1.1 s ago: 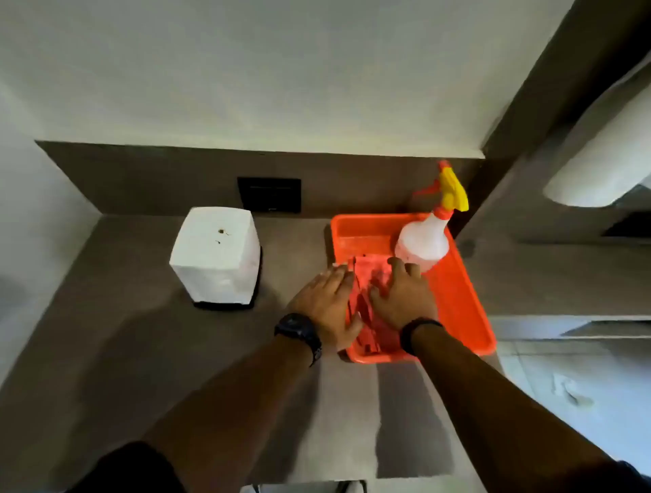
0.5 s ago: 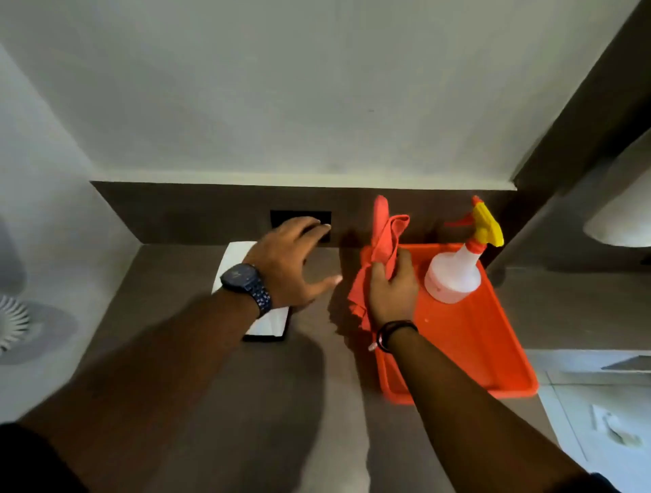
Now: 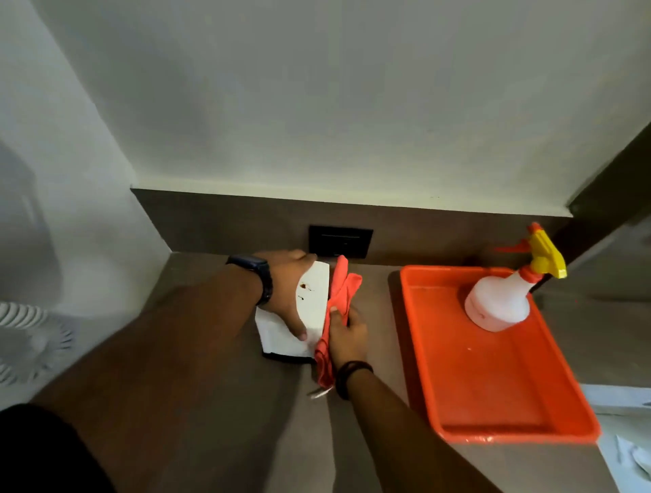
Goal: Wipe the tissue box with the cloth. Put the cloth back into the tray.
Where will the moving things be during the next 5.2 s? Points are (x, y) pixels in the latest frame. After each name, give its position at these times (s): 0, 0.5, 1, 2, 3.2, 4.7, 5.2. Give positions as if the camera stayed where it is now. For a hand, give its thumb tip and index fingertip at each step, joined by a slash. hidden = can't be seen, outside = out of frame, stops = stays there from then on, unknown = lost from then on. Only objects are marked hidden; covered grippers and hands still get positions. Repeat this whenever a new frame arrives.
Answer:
orange-red cloth: (337, 310) (337, 307) (338, 294) (291, 262) (291, 275) (326, 312) (330, 300)
white tissue box: (297, 315) (297, 317) (297, 318) (282, 324) (285, 327) (281, 318) (289, 317)
left hand: (307, 339)/(312, 255) (309, 336)/(313, 253) (309, 336)/(315, 257) (292, 337)/(294, 272) (297, 335)/(293, 284) (274, 349)/(297, 259) (305, 337)/(299, 270)
right hand: (334, 310)/(329, 303) (333, 307)/(325, 301) (334, 297)/(325, 291) (302, 286)/(302, 274) (300, 300)/(298, 290) (327, 307)/(323, 303) (327, 308)/(318, 304)

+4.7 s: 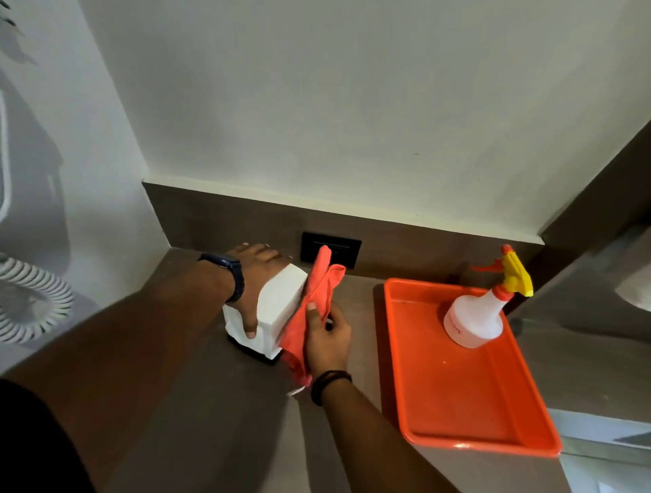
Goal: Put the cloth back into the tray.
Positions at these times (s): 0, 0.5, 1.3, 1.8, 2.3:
orange-red cloth: (309, 308) (314, 300) (313, 302) (314, 313) (430, 305)
left hand: (257, 338)/(288, 259) (288, 330)/(289, 270) (283, 335)/(289, 268) (285, 339)/(288, 267) (392, 363)/(384, 275)
right hand: (310, 304)/(307, 300) (311, 307)/(304, 302) (311, 304)/(299, 306) (311, 304)/(304, 309) (424, 329)/(429, 324)

